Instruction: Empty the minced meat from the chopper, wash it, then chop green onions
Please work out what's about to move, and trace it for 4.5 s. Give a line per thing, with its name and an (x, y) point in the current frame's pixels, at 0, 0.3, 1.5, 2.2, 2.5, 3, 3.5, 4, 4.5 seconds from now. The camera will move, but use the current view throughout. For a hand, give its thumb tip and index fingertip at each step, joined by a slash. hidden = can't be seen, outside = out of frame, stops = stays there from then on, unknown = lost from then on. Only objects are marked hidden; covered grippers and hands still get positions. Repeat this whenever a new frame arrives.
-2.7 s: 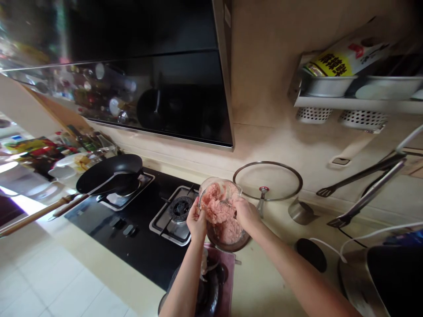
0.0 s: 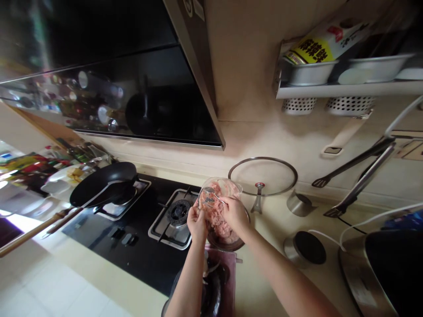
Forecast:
metal spoon: (215, 196) (216, 205) (216, 197) (225, 209) (228, 213) (223, 207) (228, 207) (231, 211) (228, 194)
pink minced meat: (217, 214) (219, 215) (220, 216) (219, 217) (221, 219) (221, 219) (222, 221) (223, 224) (224, 224)
left hand: (205, 207)/(199, 217) (204, 209)/(197, 218) (204, 209)/(198, 219) (202, 207)/(199, 214) (204, 205)/(200, 205) (204, 204)/(200, 203) (201, 203)/(197, 211) (199, 204)/(194, 213) (200, 205)/(194, 215)
right hand: (227, 205)/(220, 200) (229, 211)/(222, 210) (232, 203)/(228, 203) unknown

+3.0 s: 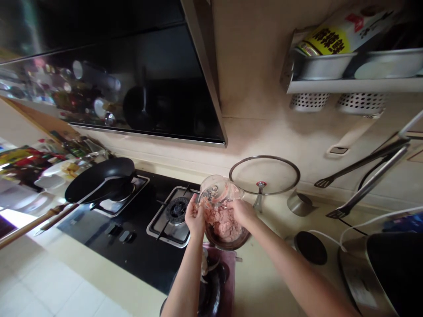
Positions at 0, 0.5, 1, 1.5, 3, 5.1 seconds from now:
metal spoon: (223, 206) (229, 206) (232, 210) (229, 193) (211, 203) (225, 203)
pink minced meat: (222, 218) (223, 221) (224, 224) (225, 224) (227, 228) (227, 228)
left hand: (205, 203)/(200, 201) (202, 202)/(197, 210) (199, 203)/(194, 211) (200, 203)/(194, 214) stops
right hand: (233, 209)/(229, 210) (241, 214)/(232, 213) (244, 217)/(234, 213) (237, 202)/(231, 197) (225, 206)/(216, 203) (232, 203)/(231, 200)

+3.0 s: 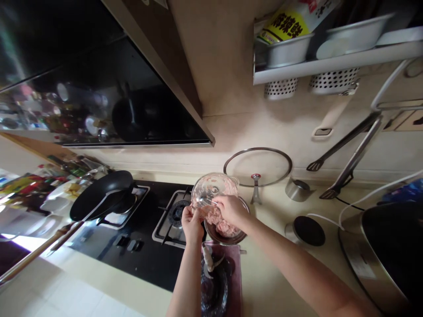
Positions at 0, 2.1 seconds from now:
metal spoon: (207, 202) (221, 200)
right hand: (220, 203)/(212, 201) (228, 199)/(228, 196)

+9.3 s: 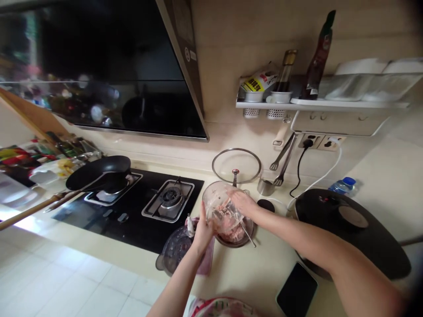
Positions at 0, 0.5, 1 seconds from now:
right hand: (233, 201)/(223, 197) (233, 195)/(228, 183) (231, 219)/(228, 192)

